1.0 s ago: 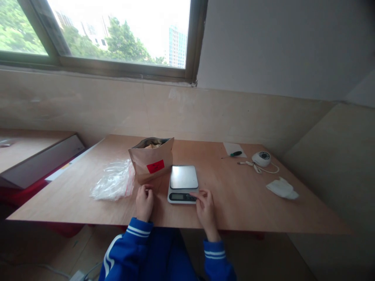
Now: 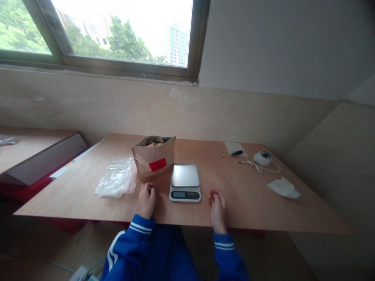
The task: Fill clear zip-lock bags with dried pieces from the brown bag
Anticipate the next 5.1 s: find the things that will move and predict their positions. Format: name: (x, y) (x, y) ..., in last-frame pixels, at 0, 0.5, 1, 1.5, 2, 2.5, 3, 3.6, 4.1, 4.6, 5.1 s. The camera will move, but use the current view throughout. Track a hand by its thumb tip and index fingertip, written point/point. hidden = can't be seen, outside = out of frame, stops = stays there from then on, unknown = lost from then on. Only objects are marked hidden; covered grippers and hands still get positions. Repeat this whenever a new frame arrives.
dark brown dried piece: hidden hidden hidden hidden hidden hidden hidden hidden (158, 126) (181, 172) (180, 173)
right hand: (213, 193)/(211, 192) (212, 194)/(209, 193) (211, 194)/(207, 193) (208, 181)/(204, 182) (154, 140)/(152, 143) (149, 146)/(146, 148) (143, 148)/(148, 151) (138, 150)/(148, 152) (165, 123)/(162, 123) (183, 178)/(180, 175) (156, 130)/(156, 136)

